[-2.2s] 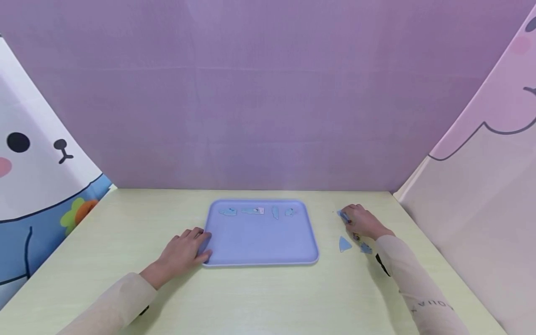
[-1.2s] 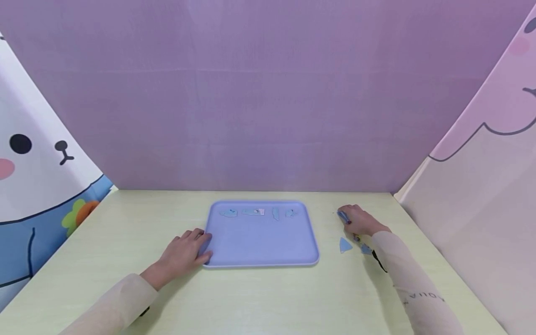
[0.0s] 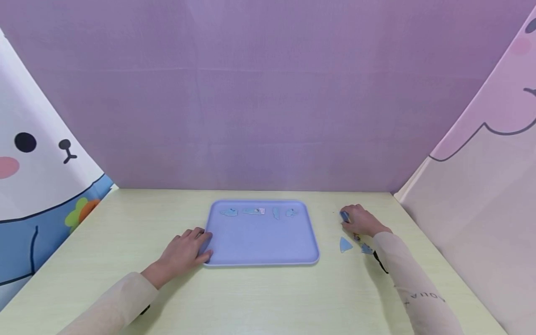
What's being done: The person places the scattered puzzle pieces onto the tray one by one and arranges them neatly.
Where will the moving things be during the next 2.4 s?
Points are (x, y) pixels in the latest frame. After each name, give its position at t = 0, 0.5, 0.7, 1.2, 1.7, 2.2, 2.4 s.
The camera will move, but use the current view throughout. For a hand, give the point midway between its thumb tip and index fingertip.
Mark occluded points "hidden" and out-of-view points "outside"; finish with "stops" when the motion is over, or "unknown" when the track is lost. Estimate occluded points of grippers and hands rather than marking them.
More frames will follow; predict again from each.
long blue puzzle piece with red tip: (345, 217) (345, 217) (345, 217) (345, 217) (342, 217) (332, 217) (327, 217)
right hand: (341, 218) (341, 218) (341, 219) (340, 220) (338, 219) (329, 219) (325, 219)

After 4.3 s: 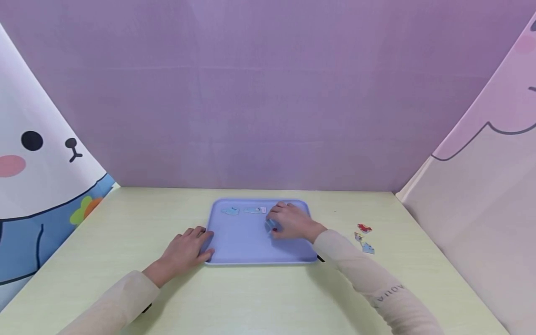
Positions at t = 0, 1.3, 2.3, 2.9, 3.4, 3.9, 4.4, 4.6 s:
long blue puzzle piece with red tip: (271, 226) (239, 229) (228, 228) stops
right hand: (269, 227) (235, 232) (225, 232) (222, 232) (222, 231) (229, 235) (239, 237) (244, 240)

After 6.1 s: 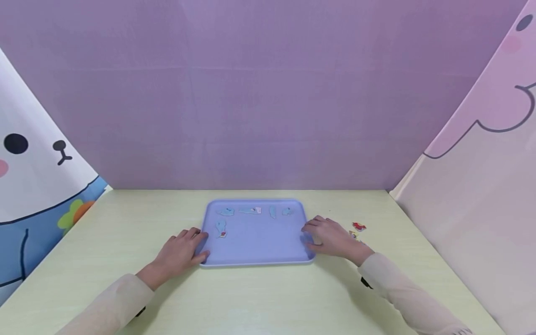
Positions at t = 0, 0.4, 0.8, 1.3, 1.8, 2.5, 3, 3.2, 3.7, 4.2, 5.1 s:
triangular blue puzzle piece: (341, 241) (341, 241) (341, 241) (342, 242) (341, 243) (340, 243) (335, 238) (331, 236) (317, 232) (299, 232) (267, 232)
right hand: (303, 239) (320, 239) (333, 243) (337, 244) (336, 243) (334, 243) (330, 240) (326, 238) (312, 234) (295, 235) (263, 234)

